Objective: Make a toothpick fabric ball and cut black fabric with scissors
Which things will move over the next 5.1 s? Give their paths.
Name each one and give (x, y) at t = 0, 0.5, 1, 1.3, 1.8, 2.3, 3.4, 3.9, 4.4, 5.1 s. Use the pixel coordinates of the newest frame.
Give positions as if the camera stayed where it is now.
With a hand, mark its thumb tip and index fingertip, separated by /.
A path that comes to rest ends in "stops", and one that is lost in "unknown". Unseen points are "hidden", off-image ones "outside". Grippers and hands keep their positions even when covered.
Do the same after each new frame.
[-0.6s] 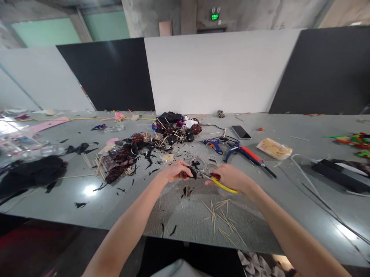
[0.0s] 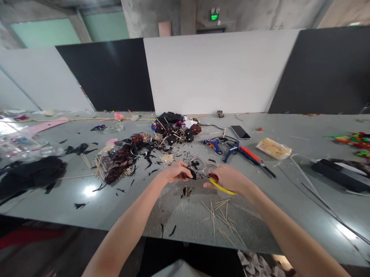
yellow and red handled scissors: (212, 179) (213, 169) (216, 163) (212, 166) (217, 163) (215, 163) (214, 164) (209, 171) stops
small black fabric piece: (193, 173) (194, 168) (193, 161) (192, 160) (197, 164) (198, 165) (194, 160) (192, 161) stops
left hand: (193, 178)/(189, 175) (197, 173)/(193, 173) (197, 164)/(191, 167) (196, 163)/(190, 166) (199, 168)/(198, 168) (202, 170)/(200, 171) (195, 159)/(189, 169) (193, 158)/(188, 168) (192, 157)/(184, 168) (192, 156)/(189, 164)
right hand: (204, 184)/(215, 183) (208, 167)/(217, 173) (208, 162)/(216, 167) (204, 168)/(215, 169) (204, 166)/(208, 165) (203, 169)/(208, 167) (205, 166)/(212, 165) (200, 171)/(210, 174) (201, 170)/(212, 176) (202, 170)/(214, 178)

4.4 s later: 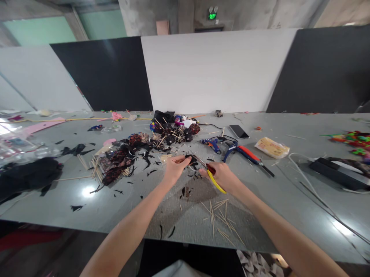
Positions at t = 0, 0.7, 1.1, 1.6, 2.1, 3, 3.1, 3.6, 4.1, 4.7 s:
yellow and red handled scissors: (208, 170) (208, 170) (209, 168) (210, 162) (213, 161) (212, 161) (211, 162) (204, 170) stops
small black fabric piece: (191, 159) (190, 159) (189, 157) (197, 165) (198, 164) (195, 162) (192, 158) (185, 156) stops
left hand: (191, 157)/(183, 168) (191, 156)/(188, 164) (190, 156)/(186, 166) (199, 164)/(197, 172) (197, 161)/(198, 166) (199, 164)/(197, 169) (196, 161)/(194, 166) (190, 157)/(189, 159) (193, 158)/(192, 162) (192, 158)/(191, 162)
right hand: (200, 170)/(210, 176) (201, 170)/(213, 178) (202, 167)/(214, 177) (201, 167)/(203, 168) (202, 166)/(205, 168) (202, 164)/(208, 170) (202, 165)/(208, 169) (198, 172)/(207, 178) (197, 172)/(207, 180) (198, 172)/(209, 181)

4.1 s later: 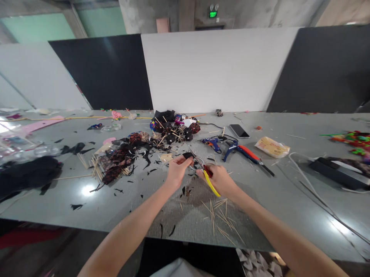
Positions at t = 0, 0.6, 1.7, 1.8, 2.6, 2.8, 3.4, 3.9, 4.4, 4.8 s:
yellow and red handled scissors: (205, 169) (206, 170) (211, 162) (211, 162) (212, 161) (211, 162) (213, 169) stops
small black fabric piece: (188, 156) (188, 156) (197, 163) (197, 164) (198, 164) (198, 165) (193, 170) stops
left hand: (193, 158)/(192, 161) (193, 157)/(192, 162) (202, 168)/(199, 171) (202, 168)/(199, 172) (200, 163)/(198, 166) (200, 163)/(198, 166) (196, 168)/(192, 174) stops
right hand: (198, 171)/(207, 179) (198, 171)/(210, 180) (200, 167)/(209, 174) (201, 168)/(209, 174) (201, 167)/(207, 173) (201, 168)/(207, 173) (209, 175)/(215, 169) (209, 176)/(215, 172) (210, 175)/(218, 174) (210, 172)/(219, 174)

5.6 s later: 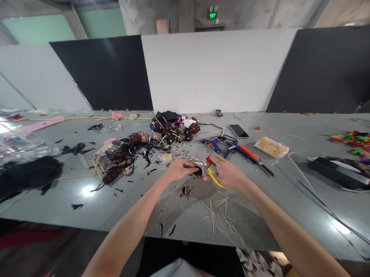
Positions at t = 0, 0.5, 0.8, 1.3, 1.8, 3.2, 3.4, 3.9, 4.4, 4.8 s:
yellow and red handled scissors: (209, 168) (213, 168) (213, 168) (214, 168) (214, 167) (210, 162) (210, 162) (211, 163) (213, 160) (212, 160)
small black fabric piece: (197, 171) (196, 170) (196, 169) (196, 169) (195, 170) (199, 166) (199, 165) (199, 165) (197, 161) (194, 158)
left hand: (199, 169)/(197, 173) (197, 169)/(197, 169) (197, 168)/(194, 171) (196, 168)/(193, 172) (197, 168)/(191, 173) (200, 164)/(199, 167) (198, 162)/(198, 167) (201, 166)/(199, 170) (198, 163)/(197, 165) (196, 160)/(192, 165)
right hand: (205, 175)/(209, 168) (210, 172)/(215, 167) (213, 170)/(216, 166) (215, 169)/(217, 167) (215, 168)/(218, 167) (201, 169)/(207, 173) (202, 168)/(207, 172) (201, 169)/(207, 172) (203, 166)/(208, 170) (203, 165)/(209, 169)

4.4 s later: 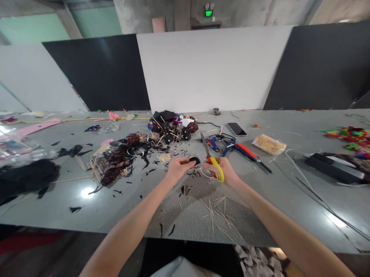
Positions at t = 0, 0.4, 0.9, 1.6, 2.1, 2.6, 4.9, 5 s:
yellow and red handled scissors: (211, 158) (210, 159) (219, 152) (217, 159) (226, 157) (226, 157) (229, 179) (227, 180)
small black fabric piece: (195, 160) (193, 158) (197, 162) (198, 165) (198, 163) (197, 164) (185, 160) (187, 161)
left hand: (197, 162)/(195, 165) (194, 159)/(191, 164) (199, 165)/(197, 168) (200, 167)/(199, 168) (200, 166)/(199, 165) (199, 165)/(197, 166) (187, 157)/(187, 160) (189, 159)/(188, 162)
right hand: (201, 165)/(207, 169) (201, 164)/(208, 168) (216, 158)/(222, 154) (220, 160)/(220, 160) (205, 165)/(204, 163) (199, 167)/(201, 170) (230, 183)/(232, 186) unknown

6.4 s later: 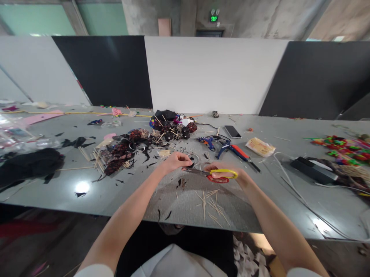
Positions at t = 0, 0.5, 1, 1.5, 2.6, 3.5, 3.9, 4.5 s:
yellow and red handled scissors: (211, 174) (210, 173) (210, 174) (210, 174) (210, 176) (212, 152) (216, 153) (216, 153)
right hand: (212, 176)/(213, 179) (211, 177)/(212, 179) (211, 177)/(214, 179) (210, 177)/(215, 177) (209, 183)/(215, 178) (215, 155)/(216, 153) (202, 156)/(200, 159) (196, 160)/(198, 161)

